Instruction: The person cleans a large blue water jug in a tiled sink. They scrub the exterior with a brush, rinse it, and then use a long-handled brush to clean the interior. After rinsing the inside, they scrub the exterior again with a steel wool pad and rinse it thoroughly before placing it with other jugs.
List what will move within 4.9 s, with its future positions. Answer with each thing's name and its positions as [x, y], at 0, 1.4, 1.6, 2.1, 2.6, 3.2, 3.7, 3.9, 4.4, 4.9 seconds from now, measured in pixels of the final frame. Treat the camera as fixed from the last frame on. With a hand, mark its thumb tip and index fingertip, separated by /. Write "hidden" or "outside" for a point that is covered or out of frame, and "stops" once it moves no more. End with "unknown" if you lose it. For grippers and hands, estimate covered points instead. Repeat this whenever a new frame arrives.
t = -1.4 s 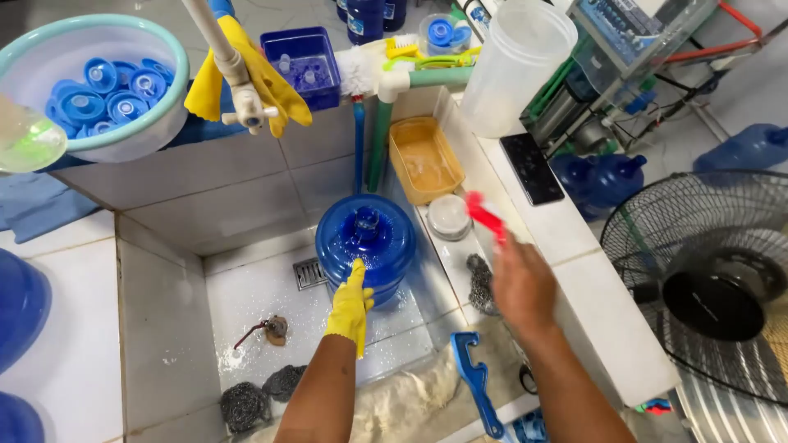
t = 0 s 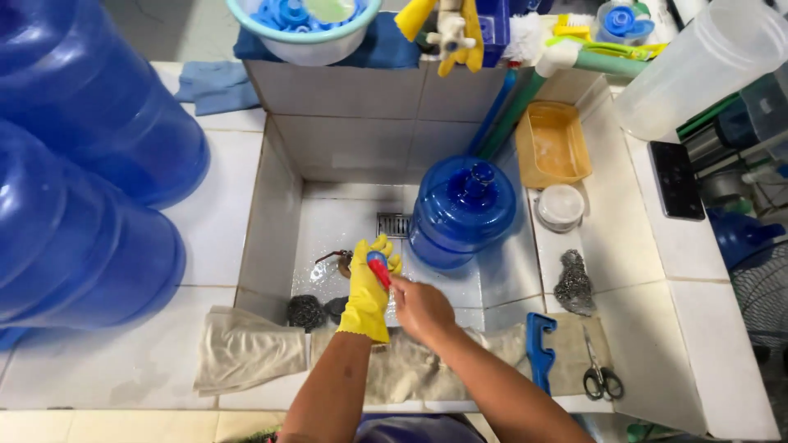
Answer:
red scrub brush: [385, 279] [343, 284] [338, 283] [342, 269] [358, 266] [361, 258] [353, 266] [367, 248] [373, 242] [357, 252]
blue bottle cap: [376, 258] [346, 256] [335, 258] hidden hidden hidden hidden hidden [365, 257] [365, 262]
left hand: [362, 240]/[383, 238] [333, 238]/[354, 231] [325, 241]/[346, 233] [319, 226]/[362, 233] [352, 228]/[373, 227] [337, 222]/[373, 231] [339, 253]/[355, 274] [362, 225]/[373, 248] [365, 229]/[374, 235] [369, 243]/[381, 242]
right hand: [397, 292]/[385, 287] [350, 310]/[349, 292] [355, 299]/[348, 278] [351, 281]/[348, 266] [368, 287]/[365, 271] [376, 289]/[360, 265] [358, 286]/[357, 268] [370, 268]/[371, 247] [381, 256]/[381, 244] [361, 266]/[361, 262]

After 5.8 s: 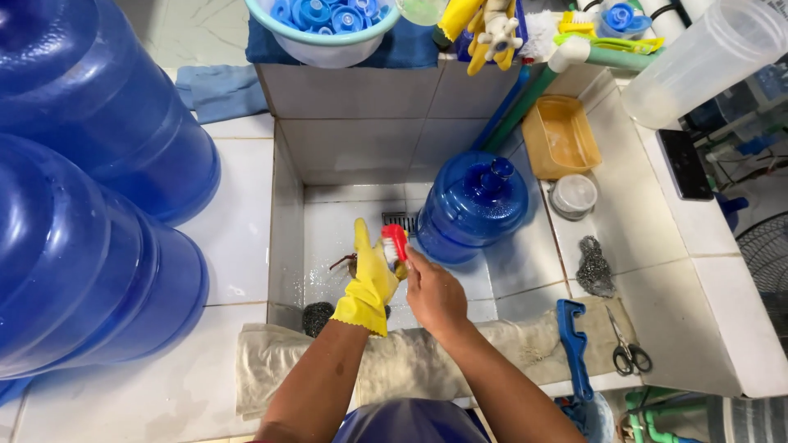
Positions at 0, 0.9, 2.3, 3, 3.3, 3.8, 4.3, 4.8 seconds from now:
red scrub brush: [401, 247] [393, 268] [423, 248] [392, 250] [391, 245] [398, 256] [396, 274] [372, 321]
blue bottle cap: hidden [380, 250] [385, 251] [378, 259] [379, 255] [390, 266] [380, 285] [371, 262]
left hand: [358, 226]/[396, 233] [359, 223]/[391, 222] [352, 213]/[394, 210] [326, 217]/[389, 220] [353, 226]/[388, 235] [383, 232]/[396, 234] [377, 244]/[392, 251] [338, 234]/[386, 232]
right hand: [413, 268]/[407, 249] [403, 286]/[394, 276] [432, 263]/[425, 249] [407, 269]/[396, 259] [403, 262]/[398, 253] [406, 272]/[398, 260] [408, 278]/[399, 270] [389, 329]/[382, 310]

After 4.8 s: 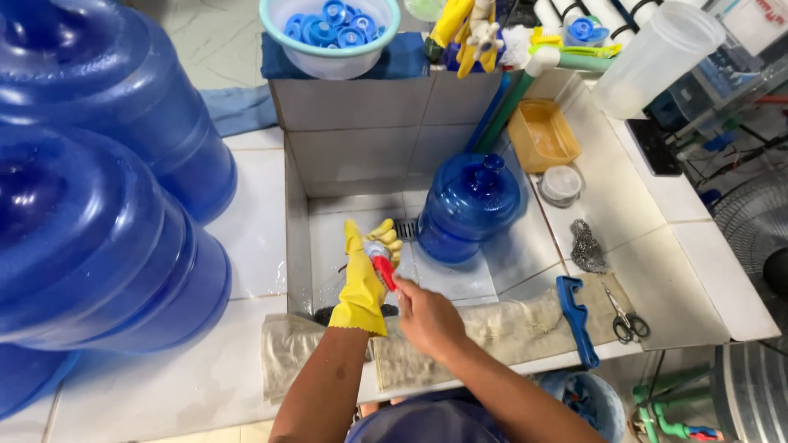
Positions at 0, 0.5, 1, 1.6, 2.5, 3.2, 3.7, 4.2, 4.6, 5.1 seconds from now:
red scrub brush: [389, 277] [382, 279] [643, 229] [693, 236] stops
blue bottle cap: [376, 251] [369, 258] [359, 277] [377, 241] [371, 177] [360, 162] [361, 169] [362, 177] [369, 189] [362, 174]
left hand: [345, 225]/[388, 223] [344, 233]/[383, 232] [355, 256]/[371, 252] [374, 219]/[375, 217] [356, 152]/[364, 156] [353, 139]/[357, 138] [372, 152]/[367, 144] [346, 154]/[354, 148] [362, 160]/[365, 155] [369, 165]/[348, 156]
right hand: [401, 295]/[392, 283] [394, 296]/[385, 289] [641, 242]/[646, 244] [592, 184]/[610, 162] [459, 130]/[472, 111] [364, 160]/[364, 174] [344, 164]/[342, 171] [359, 167]/[359, 175] [367, 186]/[381, 188] [412, 131]/[423, 111]

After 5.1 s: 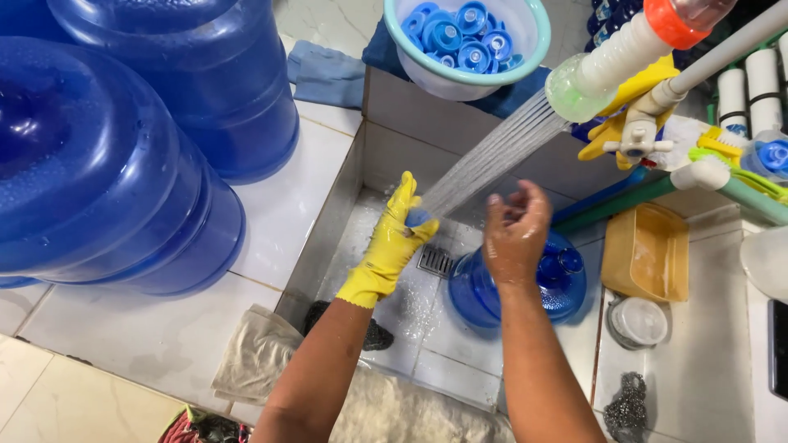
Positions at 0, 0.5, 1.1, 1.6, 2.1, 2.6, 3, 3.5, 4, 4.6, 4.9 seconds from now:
blue bottle cap: [416, 218] [432, 204] [411, 209] [419, 262] [407, 323] [434, 304] [420, 301] [404, 291] [415, 236] [432, 222] [440, 215]
left hand: [428, 214]/[412, 190] [421, 178]/[447, 186] [426, 213]/[400, 170] [415, 246]/[415, 237] [409, 303]/[418, 305] [381, 278]/[391, 283] [386, 285]/[404, 275] [396, 266]/[425, 266] [405, 213]/[430, 217] [421, 159]/[446, 161] [434, 200]/[434, 177]
right hand: [494, 201]/[519, 185] [604, 144]/[697, 133] [571, 152]/[664, 144] [493, 218]/[510, 202] [404, 328]/[409, 298] [443, 311]/[424, 284] [419, 314]/[429, 280] [610, 174]/[700, 181] [621, 116]/[715, 108] [426, 185]/[426, 189] [592, 152]/[678, 132]

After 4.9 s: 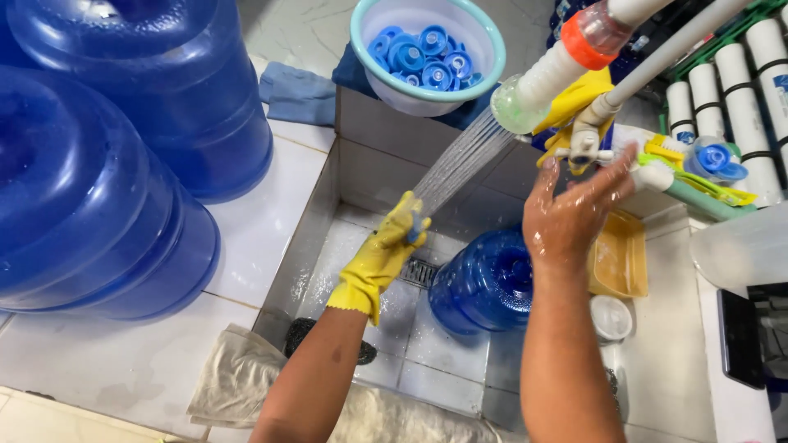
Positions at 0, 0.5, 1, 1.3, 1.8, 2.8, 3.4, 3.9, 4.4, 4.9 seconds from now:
blue bottle cap: [415, 226] [382, 267] [408, 311] [444, 122] hidden hidden hidden hidden hidden hidden
large blue water jug: [490, 282] [490, 282] [490, 282] [490, 282] [490, 282] [505, 289] [452, 289] [415, 301] [425, 300] [426, 306]
long blue-handled bottle brush with white head: [557, 206] [557, 206] [557, 206] [557, 206] [557, 206] [759, 304] [560, 360] [441, 393] outside outside
left hand: [408, 212]/[408, 190] [373, 240]/[402, 253] [312, 356]/[332, 317] [338, 345]/[326, 318] [326, 347]/[329, 326] [554, 279]/[560, 242] [461, 302]/[456, 294] [433, 305]/[443, 317] [442, 305]/[452, 321] [456, 337]/[462, 348]
right hand: [550, 163]/[623, 144] [443, 246]/[468, 212] [396, 316]/[415, 287] [426, 136]/[458, 99] [532, 217]/[536, 221] outside unknown

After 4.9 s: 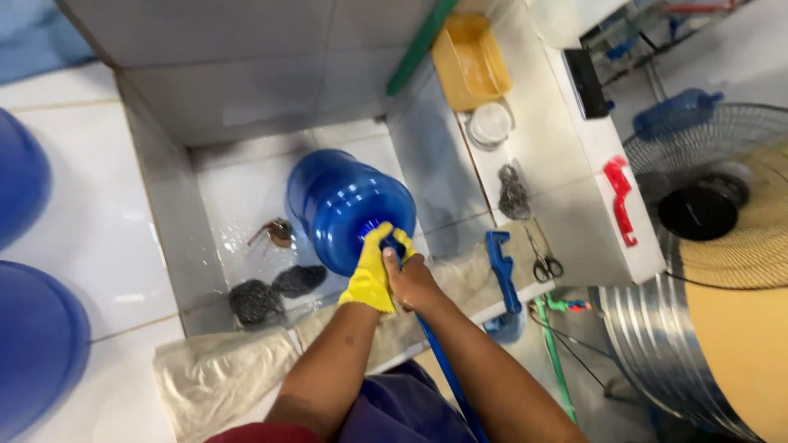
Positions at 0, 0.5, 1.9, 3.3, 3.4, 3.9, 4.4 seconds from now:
large blue water jug: [350, 210] [355, 214] [327, 179] [317, 184] [318, 177] [312, 167] [313, 171]
long blue-handled bottle brush with white head: [430, 338] [429, 281] [371, 253] [363, 248] stops
left hand: [391, 221]/[401, 227] [395, 224]/[399, 237] [372, 224]/[371, 228] [364, 220]/[362, 225] [364, 214]/[366, 220] stops
right hand: [384, 260]/[409, 275] [437, 286]/[444, 268] [399, 282]/[395, 281] [408, 293]/[403, 289] stops

